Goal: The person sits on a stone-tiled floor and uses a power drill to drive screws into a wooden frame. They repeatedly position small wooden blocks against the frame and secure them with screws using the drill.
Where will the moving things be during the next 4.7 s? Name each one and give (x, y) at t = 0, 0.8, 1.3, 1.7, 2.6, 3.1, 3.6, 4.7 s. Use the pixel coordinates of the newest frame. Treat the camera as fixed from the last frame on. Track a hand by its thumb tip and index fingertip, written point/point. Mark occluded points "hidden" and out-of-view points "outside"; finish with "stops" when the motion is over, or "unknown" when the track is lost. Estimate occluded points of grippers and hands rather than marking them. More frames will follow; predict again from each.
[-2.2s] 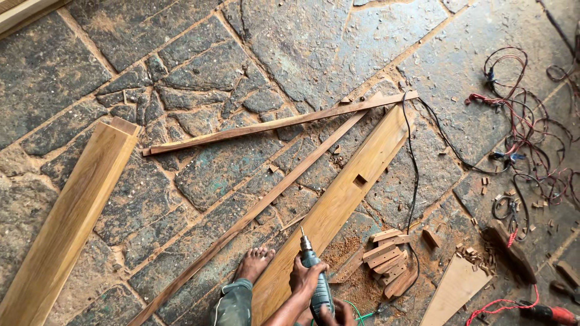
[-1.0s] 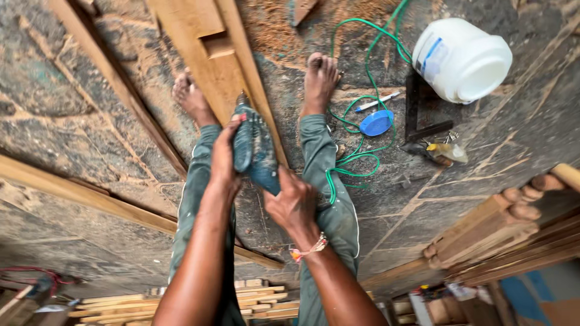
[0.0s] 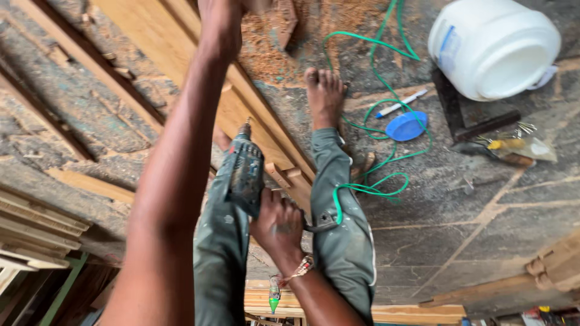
teal corded power drill: (245, 177) (250, 181) (242, 182) (237, 195) (232, 211) (228, 207) (270, 213) (258, 198)
small wooden block with holes: (257, 5) (195, 94) (189, 93) (202, 105) stops
left hand: outside (220, 98)/(194, 92) (218, 106)/(190, 105) (239, 169)/(247, 174) (236, 176)/(243, 190) (232, 175)/(238, 183) (273, 185)/(270, 180) (252, 182)/(253, 164)
right hand: (254, 215)/(266, 195) (266, 219)/(270, 203) (246, 221)/(266, 201) (350, 179)/(347, 180) (493, 139)/(490, 134) (491, 134)/(507, 140) (340, 117)/(343, 107) (234, 95)/(235, 92)

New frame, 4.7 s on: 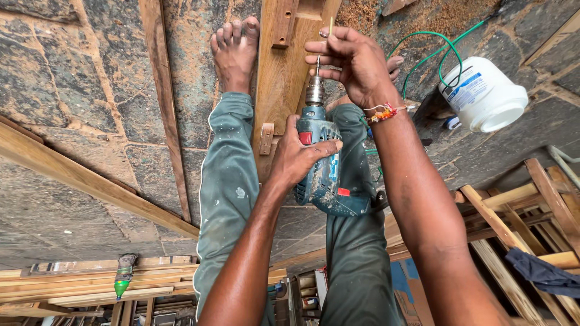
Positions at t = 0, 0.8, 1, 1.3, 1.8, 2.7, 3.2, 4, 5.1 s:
teal corded power drill: (321, 163) (318, 162) (319, 161) (319, 162) (318, 160) (317, 163) (319, 159) (342, 160) (324, 185)
long brass screw: (331, 27) (323, 37) (328, 31) (325, 31) (330, 29) (329, 28) (313, 31) (317, 64) (284, 73)
left hand: (338, 145)/(309, 122) (337, 146)/(304, 119) (337, 145)/(306, 120) (338, 148)/(307, 121) (337, 145)/(307, 118) (337, 148)/(304, 116) (336, 142)/(302, 114) (347, 138)/(325, 127) (282, 69)/(290, 73)
right hand: (335, 36)/(324, 31) (323, 45)/(322, 45) (328, 39)/(325, 38) (325, 39)/(322, 38) (330, 37)/(329, 34) (332, 41)/(324, 36) (344, 104)/(345, 92) (352, 205)/(359, 182) (342, 223)/(348, 204)

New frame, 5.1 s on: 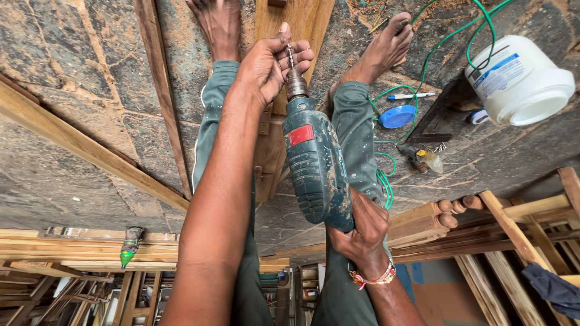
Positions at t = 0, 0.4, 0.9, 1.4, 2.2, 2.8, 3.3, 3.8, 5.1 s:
teal corded power drill: (315, 163) (320, 162) (333, 147) (350, 130) (341, 100) (352, 92) (349, 92) (336, 84) (319, 39)
small wooden block with holes: (276, 3) hidden hidden hidden outside outside outside outside outside
long brass screw: (285, 36) (290, 33) (311, 17) outside outside outside outside outside outside
left hand: (283, 31)/(293, 38) (290, 31)/(298, 30) outside outside outside outside outside outside outside
right hand: (332, 208)/(340, 186) (330, 208)/(342, 185) (336, 199)/(349, 180) (349, 191)/(361, 169) (341, 168)/(358, 142) (349, 164)/(367, 137) (346, 164)/(365, 137) (340, 163)/(353, 132) (310, 116)/(320, 105)

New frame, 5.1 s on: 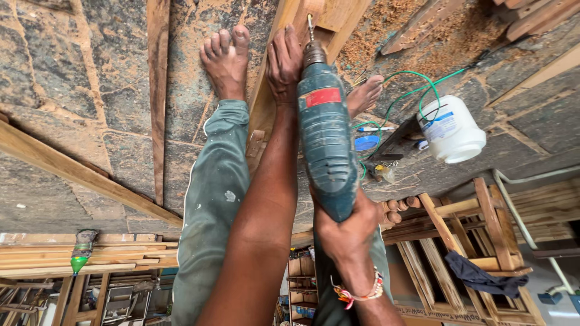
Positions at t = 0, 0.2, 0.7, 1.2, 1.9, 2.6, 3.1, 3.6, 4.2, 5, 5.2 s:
teal corded power drill: (326, 136) (327, 135) (327, 132) (326, 128) (338, 123) (348, 120) (348, 120) (334, 124) (353, 130) (389, 100) (384, 97)
small wooden block with holes: (306, 20) (308, 17) (309, 15) (310, 14) (308, 13) (311, 22) (311, 21) (303, 25) (296, 26) (266, 20) (266, 28)
long brass screw: (310, 19) (309, 18) (310, 17) (310, 15) (310, 18) (307, 20) (308, 20) (307, 22) (305, 12) (302, 59) (302, 69)
left hand: (296, 41)/(287, 20) (296, 43)/(289, 21) (295, 45)/(290, 23) (293, 46)/(289, 23) (299, 47)/(287, 29) (309, 41)/(292, 28) (310, 40)/(292, 26) (301, 42)/(288, 26) (300, 38)/(284, 27) (272, 21)/(258, 18) (274, 25)/(260, 21)
right hand: (319, 190)/(325, 181) (319, 190)/(327, 183) (326, 188)/(331, 177) (327, 184)/(333, 168) (337, 171)/(363, 167) (334, 167)/(377, 165) (327, 172)/(337, 176) (315, 174)/(328, 174) (335, 185)/(350, 179) (415, 82)/(402, 81) (406, 79)/(393, 83)

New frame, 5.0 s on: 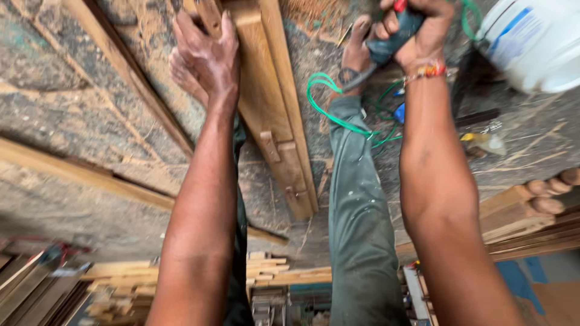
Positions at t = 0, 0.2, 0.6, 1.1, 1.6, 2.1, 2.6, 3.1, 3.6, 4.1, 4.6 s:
small wooden block with holes: (208, 15) (209, 22) (271, 74) (270, 105) (283, 135) (284, 129) (306, 143) (302, 143) (306, 144) (303, 144) (300, 141)
long brass screw: (264, 36) (266, 46) (271, 72) (303, 50) (344, 30) (344, 30) hidden hidden hidden hidden hidden
left hand: (217, 13)/(197, 16) (217, 16)/(198, 19) (279, 90)/(260, 93) (286, 118)/(263, 125) (287, 141)/(279, 136) (285, 134)/(283, 127) (296, 147)/(296, 114) (291, 146)/(294, 112) (296, 144)/(296, 109) (288, 145)/(298, 105) (284, 147)/(294, 102)
right hand: outside outside/(392, 5) (327, 73)/(332, 71) (319, 63)/(327, 55) (510, 98)/(576, 52) (529, 109)/(564, 82) (394, 194)/(377, 129) (317, 227)/(311, 140) (338, 232)/(319, 191) (359, 169)/(306, 154) (322, 198)/(307, 150)

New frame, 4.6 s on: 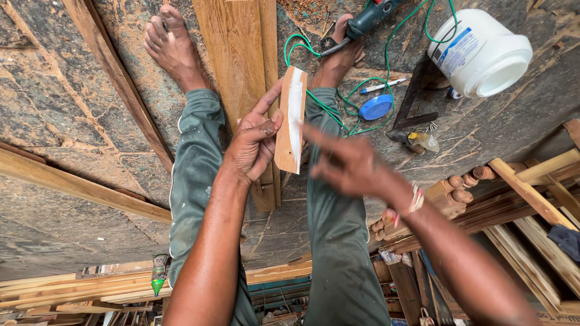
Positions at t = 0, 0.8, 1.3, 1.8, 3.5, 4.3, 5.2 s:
small wooden block with holes: (291, 120) (291, 117) (291, 116) (291, 118) (236, 76) (247, 79) (243, 31)
long brass screw: hidden hidden hidden hidden hidden (253, 75) (243, 41)
left hand: (279, 123)/(284, 83) (281, 122)/(281, 82) (280, 120)/(278, 82) (278, 120)/(279, 81) (260, 95)/(231, 81) (257, 98)/(232, 88) (247, 62)/(228, 57)
right hand: (311, 174)/(302, 126) (311, 211)/(291, 165) (308, 207)/(298, 156) (314, 158)/(312, 92) outside (262, 81)/(268, 54) (241, 39)/outside

